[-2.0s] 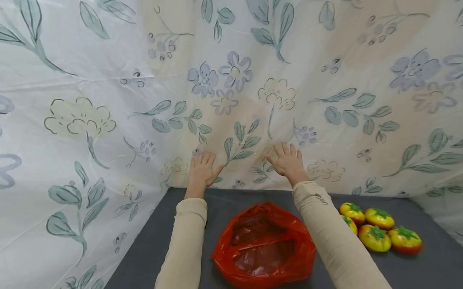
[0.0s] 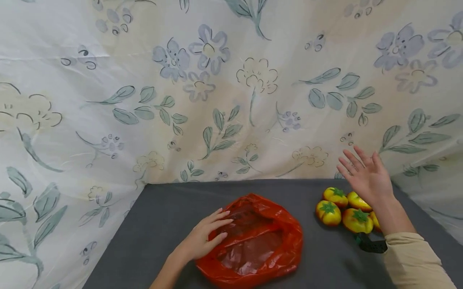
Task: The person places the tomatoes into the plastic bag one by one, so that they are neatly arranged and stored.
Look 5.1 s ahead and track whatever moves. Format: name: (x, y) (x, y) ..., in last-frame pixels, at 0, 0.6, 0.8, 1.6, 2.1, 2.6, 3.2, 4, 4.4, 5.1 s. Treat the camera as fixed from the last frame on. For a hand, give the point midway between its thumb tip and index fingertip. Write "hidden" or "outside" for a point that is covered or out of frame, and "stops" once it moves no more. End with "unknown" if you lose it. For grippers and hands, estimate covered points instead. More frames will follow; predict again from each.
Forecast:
yellow-red tomato: (377, 220) (377, 220) (377, 220) (377, 220) (377, 220) (384, 218) (394, 214) (367, 177) (324, 172) (286, 181)
right hand: (366, 149) (397, 166) (405, 171) (404, 195) (393, 205) (388, 211) (405, 209) (377, 172) (331, 166) (289, 176)

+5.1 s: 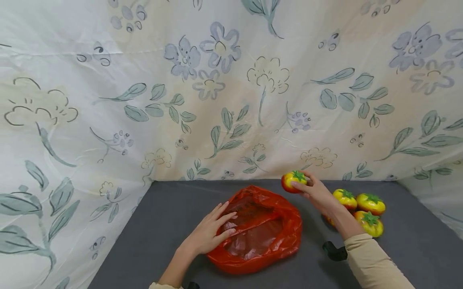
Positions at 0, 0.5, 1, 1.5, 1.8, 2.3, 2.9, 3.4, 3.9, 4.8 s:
yellow-red tomato: (295, 181) (270, 191) (251, 207) (235, 215) (232, 217) (233, 212) (237, 210) stops
right hand: (298, 177) (271, 188) (251, 203) (233, 214) (229, 216) (233, 212) (240, 205) (251, 199) (268, 181) (348, 157)

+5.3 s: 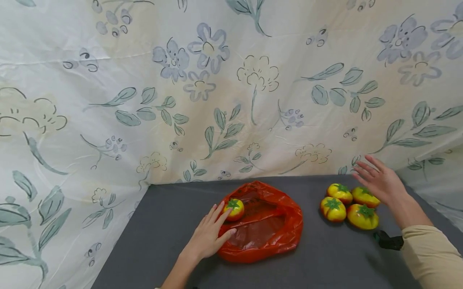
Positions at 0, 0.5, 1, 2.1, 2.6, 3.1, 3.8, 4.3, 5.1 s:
yellow-red tomato: (366, 197) (366, 197) (366, 197) (366, 196) (371, 190) (376, 184) (352, 168) (325, 173) (279, 181)

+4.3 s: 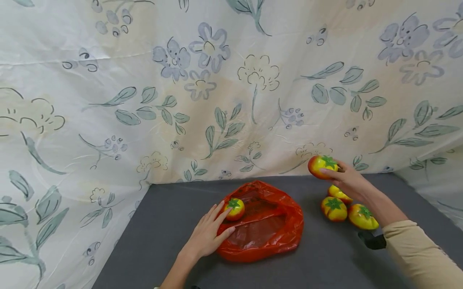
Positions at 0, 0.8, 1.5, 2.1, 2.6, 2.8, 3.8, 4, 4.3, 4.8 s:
yellow-red tomato: (326, 172) (280, 181) (261, 200) (249, 219) (240, 228) stops

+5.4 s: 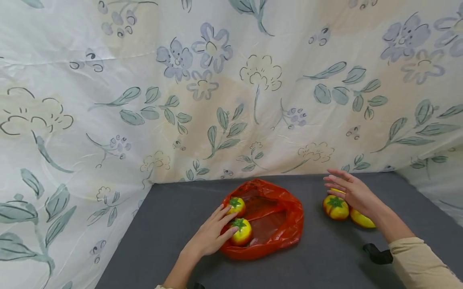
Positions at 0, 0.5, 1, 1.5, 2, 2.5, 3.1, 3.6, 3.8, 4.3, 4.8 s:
yellow-red tomato: (365, 217) (365, 217) (365, 217) (365, 217) (365, 217) (366, 215) (366, 215) (367, 218) (369, 216) (370, 204) (370, 192)
right hand: (331, 174) (365, 173) (382, 185) (381, 196) (372, 201) (366, 207) (367, 208) (369, 211) (372, 209) unknown

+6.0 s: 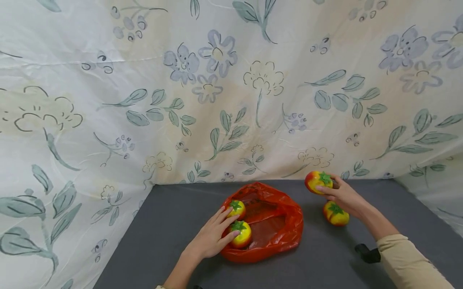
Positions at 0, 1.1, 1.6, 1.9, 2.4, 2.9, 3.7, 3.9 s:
yellow-red tomato: (319, 182) (270, 193) (262, 199) (259, 202) (257, 204) stops
right hand: (323, 180) (271, 191) (263, 198) (261, 200) (258, 202) (257, 203) (258, 203) (260, 203)

